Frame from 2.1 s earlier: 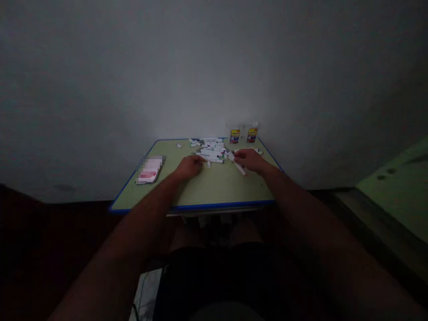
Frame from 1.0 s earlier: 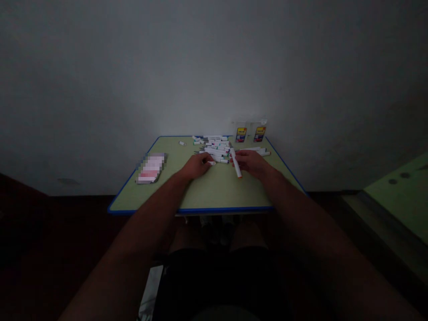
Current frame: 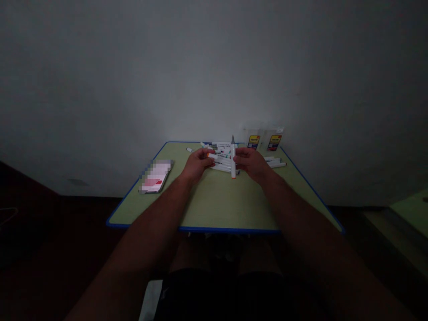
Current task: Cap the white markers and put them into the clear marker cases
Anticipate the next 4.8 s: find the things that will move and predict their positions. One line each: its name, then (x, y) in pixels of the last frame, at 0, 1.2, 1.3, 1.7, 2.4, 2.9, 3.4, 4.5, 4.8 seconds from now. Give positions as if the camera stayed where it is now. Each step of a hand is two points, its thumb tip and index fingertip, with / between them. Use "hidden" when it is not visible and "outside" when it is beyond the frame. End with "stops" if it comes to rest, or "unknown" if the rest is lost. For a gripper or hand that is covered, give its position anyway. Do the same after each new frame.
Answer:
white marker with orange end: (233, 158) (242, 155) (239, 158) (232, 154) (231, 157) (232, 160) (231, 159) (225, 151) (225, 150)
white cap with orange end: (211, 156) (210, 152) (210, 152) (208, 150) (214, 156) (215, 157) (215, 157) (203, 149) (203, 149)
left hand: (215, 160)/(213, 153) (212, 153)/(212, 150) (212, 153)/(211, 150) (212, 153)/(208, 149) (218, 160)/(215, 154) (219, 162)/(216, 155) (220, 161)/(216, 155) (209, 150)/(204, 147) (208, 150)/(204, 147)
right hand: (231, 159)/(233, 153) (237, 153)/(235, 144) (237, 153)/(235, 147) (234, 161)/(232, 154) (238, 159)/(232, 156) (233, 162)/(227, 156) (232, 161)/(227, 154) (236, 156)/(240, 150) (237, 155)/(240, 149)

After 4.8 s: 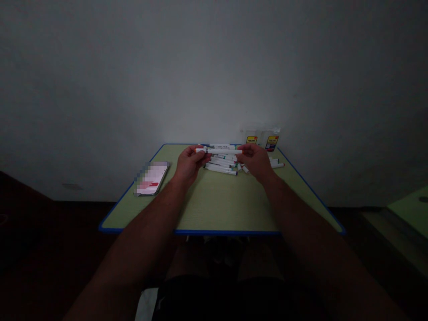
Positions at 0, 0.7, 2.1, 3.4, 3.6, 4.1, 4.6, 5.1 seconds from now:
left hand: (205, 152)/(201, 148) (207, 153)/(203, 149) (212, 156)/(205, 154) (210, 153)/(205, 152) (210, 152)/(206, 153) (210, 151)/(207, 153) (213, 154)/(205, 151) (218, 158)/(213, 153)
right hand: (235, 156)/(238, 150) (237, 154)/(237, 149) (233, 159)/(235, 154) (233, 159)/(236, 152) (232, 158)/(235, 152) (231, 158)/(234, 152) (232, 162)/(233, 157) (232, 165)/(232, 161)

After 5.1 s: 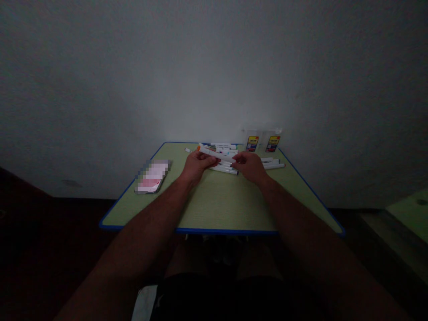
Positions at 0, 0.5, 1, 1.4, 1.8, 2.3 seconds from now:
white marker with orange end: (220, 156) (212, 154) (208, 151) (217, 153) (224, 161) (226, 156)
white cap with orange end: (202, 149) (196, 148) (197, 144) (223, 147) (232, 155) (242, 150)
left hand: (218, 158)/(214, 153) (206, 152)/(206, 154) (211, 152)/(206, 149) (216, 159)/(216, 154) (221, 167)/(224, 159) (217, 166)/(218, 160)
right hand: (233, 165)/(232, 161) (228, 167)/(226, 157) (232, 159)/(232, 157) (232, 155)/(233, 153) (230, 157)/(233, 156) (243, 147)/(246, 147)

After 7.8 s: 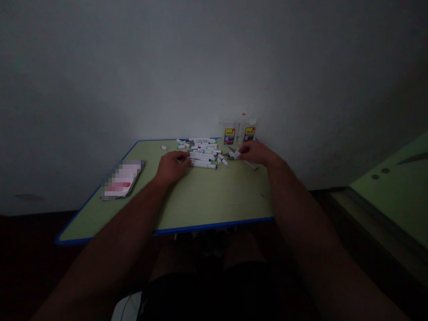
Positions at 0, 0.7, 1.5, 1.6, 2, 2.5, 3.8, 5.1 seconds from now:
white marker with red end: (245, 160) (238, 155) (227, 154) (227, 154) (233, 150) (242, 144) (228, 149) (221, 162)
white cap with red end: (225, 162) (225, 162) (225, 162) (225, 162) (225, 162) (225, 163) (196, 154) (186, 157)
left hand: (189, 160)/(189, 156) (190, 160)/(190, 156) (191, 160)/(191, 156) (191, 160)/(191, 156) (202, 165)/(203, 161) (224, 163)/(226, 160) (195, 151)/(197, 152) (185, 153)/(187, 153)
right hand: (240, 158)/(238, 156) (235, 144)/(236, 147) (225, 164)/(230, 163) (225, 164)/(230, 164) (230, 154)/(232, 155) (240, 150)/(237, 148) (228, 154)/(226, 152) (219, 154)/(220, 156)

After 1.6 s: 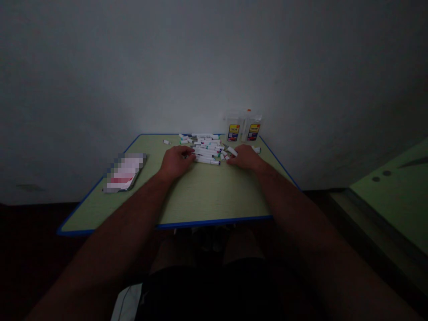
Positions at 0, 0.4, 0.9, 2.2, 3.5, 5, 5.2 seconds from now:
white marker with red end: (232, 151) (238, 146) (247, 140) (234, 145) (226, 158) (224, 152) (225, 151)
white cap with red end: (227, 158) (227, 158) (229, 160) (199, 149) (190, 152) stops
left hand: (194, 156)/(194, 151) (205, 160)/(206, 157) (227, 159)/(229, 157) (199, 146)/(201, 147) (188, 148)/(190, 148) (191, 151)/(193, 149) (192, 151)/(193, 149)
right hand: (228, 161)/(233, 160) (233, 151)/(235, 151) (244, 147)/(241, 145) (231, 150)/(230, 148) (222, 150)/(224, 152) (223, 149)/(224, 147) (223, 149)/(224, 146)

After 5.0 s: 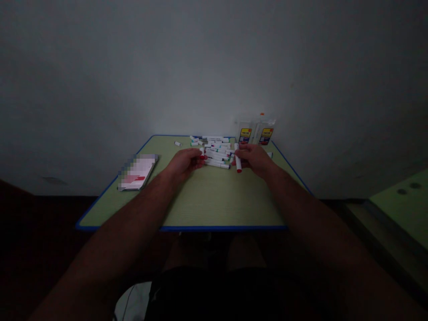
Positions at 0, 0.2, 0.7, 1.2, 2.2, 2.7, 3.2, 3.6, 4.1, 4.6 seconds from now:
white marker with red end: (237, 157) (238, 156) (241, 153) (240, 152) (230, 145) (229, 148) (232, 140) (235, 135) (238, 144) (241, 146)
white cap with red end: (202, 153) (202, 153) (203, 153) (203, 153) (202, 154) (201, 154) (198, 151) (196, 147) (197, 149) (198, 151)
right hand: (234, 153)/(235, 151) (234, 152)/(235, 150) (237, 148)/(239, 149) (237, 149)/(237, 149) (233, 151)/(236, 149) (234, 155)/(233, 149) (238, 148)/(242, 145) (240, 140)/(245, 141) (239, 146)/(243, 142) (238, 148)/(242, 142)

